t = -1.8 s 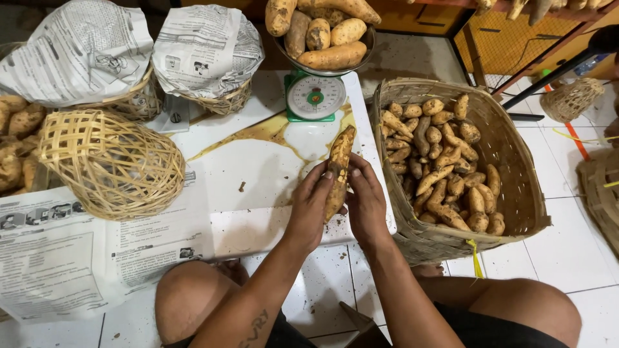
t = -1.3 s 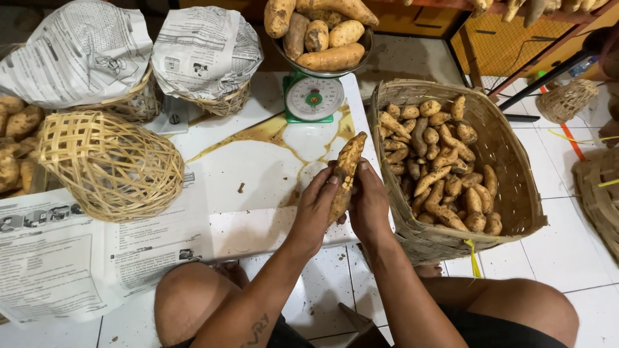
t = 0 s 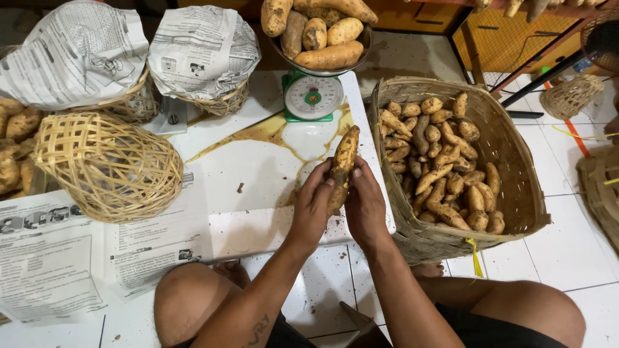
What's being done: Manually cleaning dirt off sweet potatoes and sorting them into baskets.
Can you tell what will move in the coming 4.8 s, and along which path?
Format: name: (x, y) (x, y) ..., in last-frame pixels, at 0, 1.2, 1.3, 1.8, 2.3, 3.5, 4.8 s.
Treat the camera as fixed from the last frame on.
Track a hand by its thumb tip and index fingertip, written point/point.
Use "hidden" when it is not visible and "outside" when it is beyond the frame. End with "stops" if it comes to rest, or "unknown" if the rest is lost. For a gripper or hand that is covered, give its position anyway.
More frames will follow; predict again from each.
left hand: (329, 179)/(334, 160) (327, 178)/(331, 157) (329, 180)/(333, 158) (343, 192)/(340, 167) (333, 180)/(336, 158) (338, 182)/(345, 168) (332, 182)/(326, 153)
right hand: (359, 171)/(343, 151) (342, 181)/(344, 152) (348, 178)/(353, 148) (358, 173)/(347, 157) (351, 178)/(340, 153) (347, 178)/(337, 164) (344, 189)/(350, 151)

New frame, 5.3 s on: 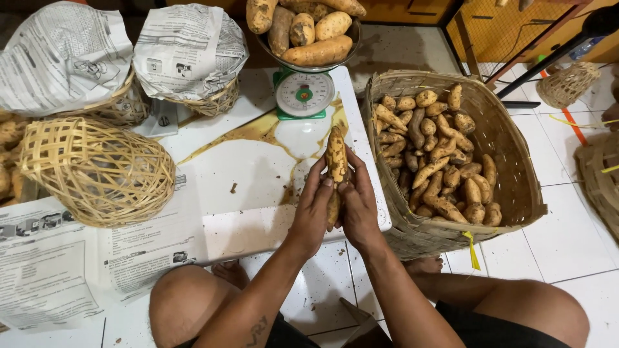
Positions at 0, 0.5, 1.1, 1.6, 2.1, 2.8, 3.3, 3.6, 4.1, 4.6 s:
left hand: (325, 181)/(325, 154) (336, 185)/(329, 157) (329, 180)/(329, 153) (336, 187)/(325, 152) (328, 181)/(318, 153) (337, 187)/(328, 154) (319, 176)/(321, 156) (323, 179)/(323, 154) (327, 182)/(322, 148) (330, 188)/(329, 154)
right hand: (343, 184)/(345, 149) (356, 173)/(344, 147) (347, 183)/(341, 157) (347, 179)/(341, 154) (348, 185)/(338, 163) (347, 179)/(336, 157) (338, 186)/(331, 157) (341, 186)/(333, 154) (337, 189)/(332, 160) (342, 183)/(333, 169)

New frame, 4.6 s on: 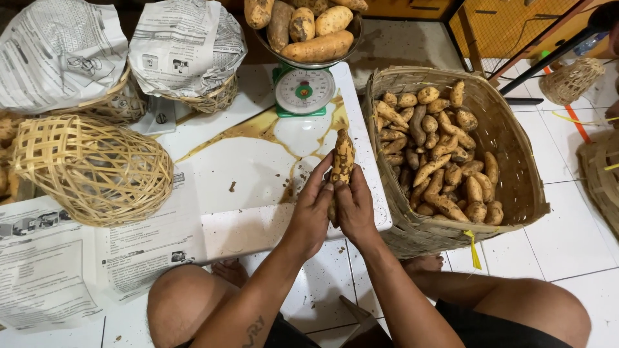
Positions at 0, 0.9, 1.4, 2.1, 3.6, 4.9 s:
long dirt-patched sweet potato: (340, 174) (324, 181) (335, 168) (323, 168) stops
left hand: (329, 187)/(328, 153) (307, 178)/(317, 164) (327, 184)/(329, 157) (314, 180)/(310, 161) (332, 186)/(328, 164) (320, 175)/(329, 163)
right hand: (341, 183)/(332, 168) (332, 184)/(327, 157) (339, 183)/(339, 153) (331, 187)/(332, 153) (344, 174)/(337, 151) (334, 184)/(339, 148)

